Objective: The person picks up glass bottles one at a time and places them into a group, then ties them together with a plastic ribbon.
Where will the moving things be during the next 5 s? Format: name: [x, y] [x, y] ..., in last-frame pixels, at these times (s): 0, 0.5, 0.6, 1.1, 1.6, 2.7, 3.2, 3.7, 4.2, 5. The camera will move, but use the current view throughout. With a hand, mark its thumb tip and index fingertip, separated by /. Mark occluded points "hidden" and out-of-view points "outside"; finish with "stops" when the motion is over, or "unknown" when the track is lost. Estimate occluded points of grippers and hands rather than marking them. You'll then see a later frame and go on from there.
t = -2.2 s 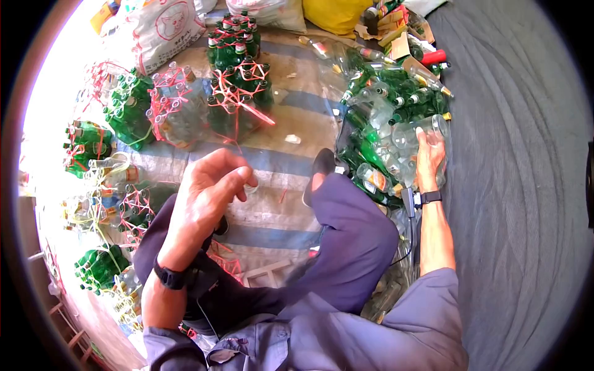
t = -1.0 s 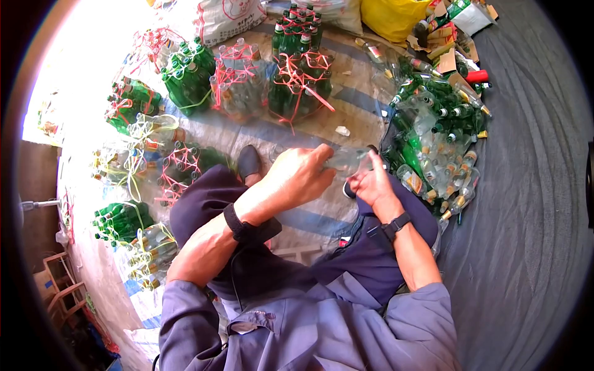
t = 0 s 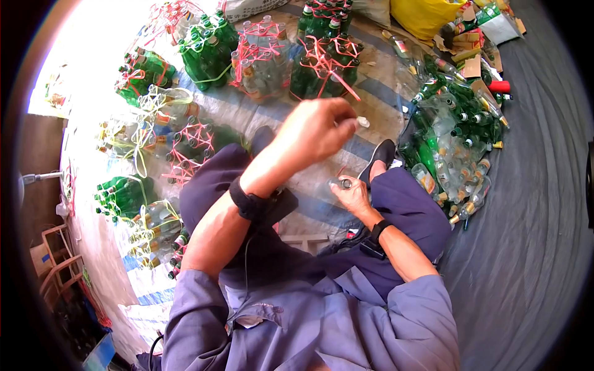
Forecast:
clear glass bottle: [342, 187] [343, 161] [345, 159] stops
left hand: [353, 123]/[349, 114] [336, 110]/[332, 113] [335, 110]/[331, 111] [334, 111]/[330, 111] [339, 114]/[335, 114] [351, 123]/[348, 120] [371, 133]/[368, 131] [380, 139]/[375, 136] [378, 150]/[378, 141] [378, 156]/[380, 142]
right hand: [332, 184]/[339, 180] [339, 156]/[346, 152] [340, 153]/[343, 154] [337, 150]/[342, 155] [334, 149]/[340, 155] [343, 166]/[357, 151] [361, 176]/[360, 177] [444, 161]/[443, 149] [424, 184]/[434, 172] [423, 171]/[427, 169]

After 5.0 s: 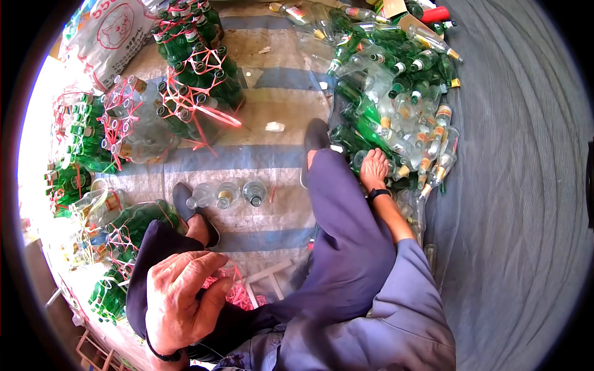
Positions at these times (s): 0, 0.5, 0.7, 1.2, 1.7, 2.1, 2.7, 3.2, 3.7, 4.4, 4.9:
clear bottle with yellow label: [369, 164] [370, 173] [372, 177] [395, 188] [445, 160] [411, 150] [280, 206] [242, 253] [211, 267] [204, 242] [205, 237]
left hand: [229, 280]/[222, 262] [234, 286]/[227, 269] [234, 286]/[229, 271] [247, 288]/[242, 272] [236, 289]/[230, 270] [217, 274]/[212, 256] [198, 242]/[187, 210] [188, 301]/[187, 289] [209, 268]/[198, 254] [197, 237]/[190, 232] [198, 230]/[192, 225]
right hand: [368, 156]/[372, 150] [367, 171]/[371, 161] [355, 184]/[373, 165] [387, 192]/[410, 178] [444, 161]/[460, 157] [427, 159]/[444, 140] [375, 183]/[348, 166] [295, 208]/[271, 214] [263, 232]/[265, 239] [252, 236]/[253, 239] [250, 237]/[252, 241]

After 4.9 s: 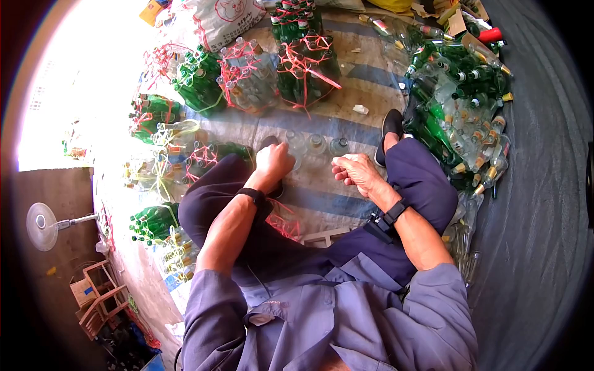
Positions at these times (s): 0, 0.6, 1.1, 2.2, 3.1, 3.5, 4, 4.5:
left hand: [288, 154]/[284, 151] [293, 159]/[285, 156] [290, 159]/[283, 159] [295, 151]/[288, 139] [304, 121]/[301, 105] [326, 119]/[325, 102] [336, 129]/[336, 112] [343, 132]/[343, 114]
right hand: [336, 157]/[334, 165] [337, 159]/[335, 166] [334, 159]/[333, 167] [321, 170]/[322, 177] [305, 176]/[310, 182] [375, 130]/[368, 130] [484, 171]/[485, 176] [489, 169]/[486, 174]

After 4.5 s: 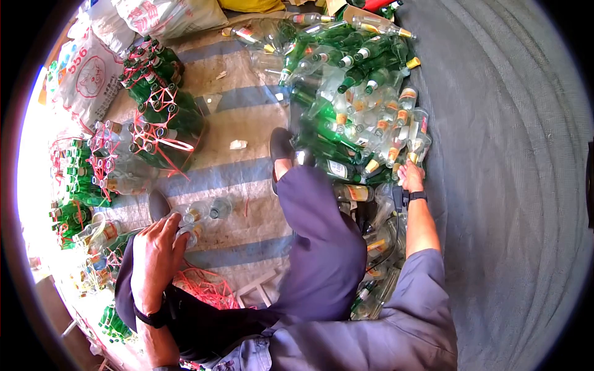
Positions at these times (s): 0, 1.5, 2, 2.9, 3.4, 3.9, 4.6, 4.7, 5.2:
clear bottle with yellow label: [418, 148] [400, 195] [286, 211] [201, 248] [206, 242] [209, 236] stops
left hand: [186, 235]/[178, 215] [188, 251]/[180, 235] [177, 256]/[169, 240] [128, 264]/[118, 247] [134, 267]/[124, 249] [138, 261]/[129, 244] [179, 253]/[168, 234] [185, 252]/[174, 234] [199, 254]/[191, 233]
right hand: [408, 155]/[406, 160] [415, 221]/[408, 219] [356, 235]/[355, 228] [195, 249]/[202, 244] [192, 242]/[199, 231] [204, 246]/[209, 230] [237, 266]/[240, 246] [284, 246]/[286, 219] [377, 203]/[376, 203]

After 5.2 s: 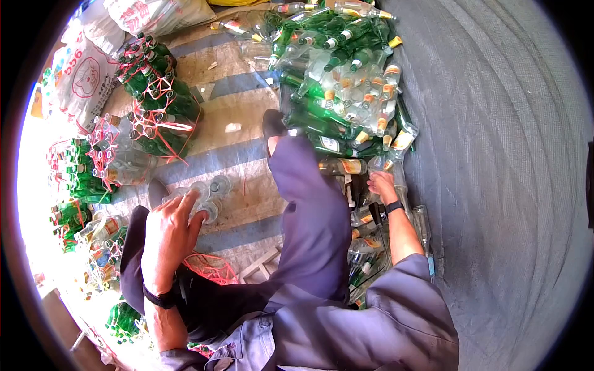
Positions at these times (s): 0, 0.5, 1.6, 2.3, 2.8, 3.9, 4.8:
clear bottle with orange-yellow label: [400, 143] [401, 142] [399, 155] [400, 172] [396, 180] [364, 133] [153, 219]
left hand: [202, 213]/[194, 193] [212, 210]/[206, 190] [211, 212]/[208, 194] [209, 218]/[206, 198] [206, 221]/[200, 206] [204, 224]/[199, 204] [142, 245]/[150, 207]
right hand: [370, 172]/[369, 173] [399, 149]/[407, 142] [405, 146]/[416, 143] [404, 170]/[423, 165] [396, 181]/[408, 189] [396, 177]/[375, 173] [200, 266]/[193, 249]

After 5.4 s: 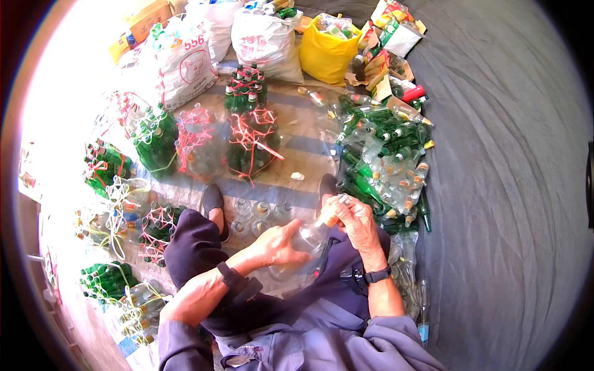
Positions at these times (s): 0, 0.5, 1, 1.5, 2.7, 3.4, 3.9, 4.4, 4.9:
clear bottle with orange-yellow label: [304, 244] [306, 234] [296, 226] [287, 231] [287, 231] [286, 235] [283, 229] stops
left hand: [309, 256]/[302, 221] [258, 188]/[262, 182] [245, 183]/[250, 181] [253, 188]/[258, 187] [266, 194]/[269, 194] [269, 188]/[270, 189] [270, 184]/[273, 183] [275, 180]/[278, 182] [283, 180]/[281, 181]
right hand: [337, 204]/[331, 200] [317, 213]/[320, 214] [286, 221]/[290, 219] [279, 227]/[286, 219] [278, 229]/[285, 220] [282, 240]/[291, 237] [285, 243]/[291, 232] [390, 221]/[386, 217] [348, 272]/[349, 276]

